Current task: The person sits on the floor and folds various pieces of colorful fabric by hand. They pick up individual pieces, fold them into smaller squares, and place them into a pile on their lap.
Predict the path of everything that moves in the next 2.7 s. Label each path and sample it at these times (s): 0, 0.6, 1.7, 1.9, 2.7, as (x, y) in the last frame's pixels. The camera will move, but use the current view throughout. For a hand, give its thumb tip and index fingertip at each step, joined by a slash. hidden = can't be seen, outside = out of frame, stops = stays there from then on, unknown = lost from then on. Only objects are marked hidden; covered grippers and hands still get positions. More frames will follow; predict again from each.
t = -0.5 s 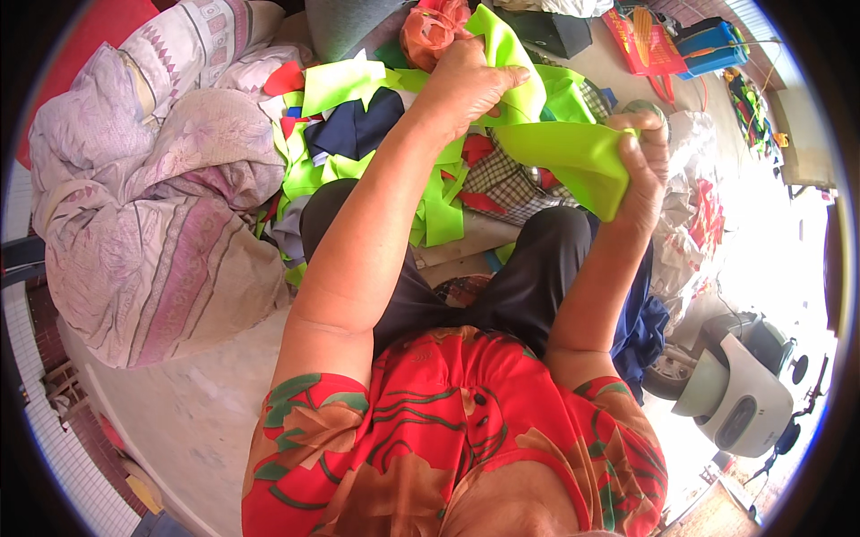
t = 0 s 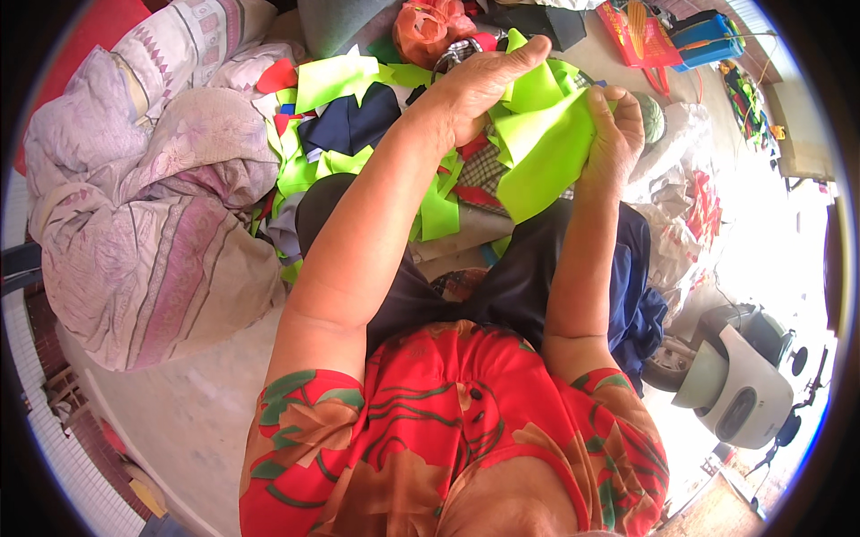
neon green fabric piece: (544, 134) (561, 136) (546, 85) (514, 86) (488, 86)
left hand: (553, 63)/(556, 77) (566, 131)/(564, 107) (550, 110)/(554, 95) (573, 136)/(566, 132) (568, 143)/(562, 139)
right hand: (594, 91)/(608, 91) (593, 99)/(606, 100) (594, 98)/(606, 84) (514, 109)/(518, 94) (389, 184)/(386, 172)

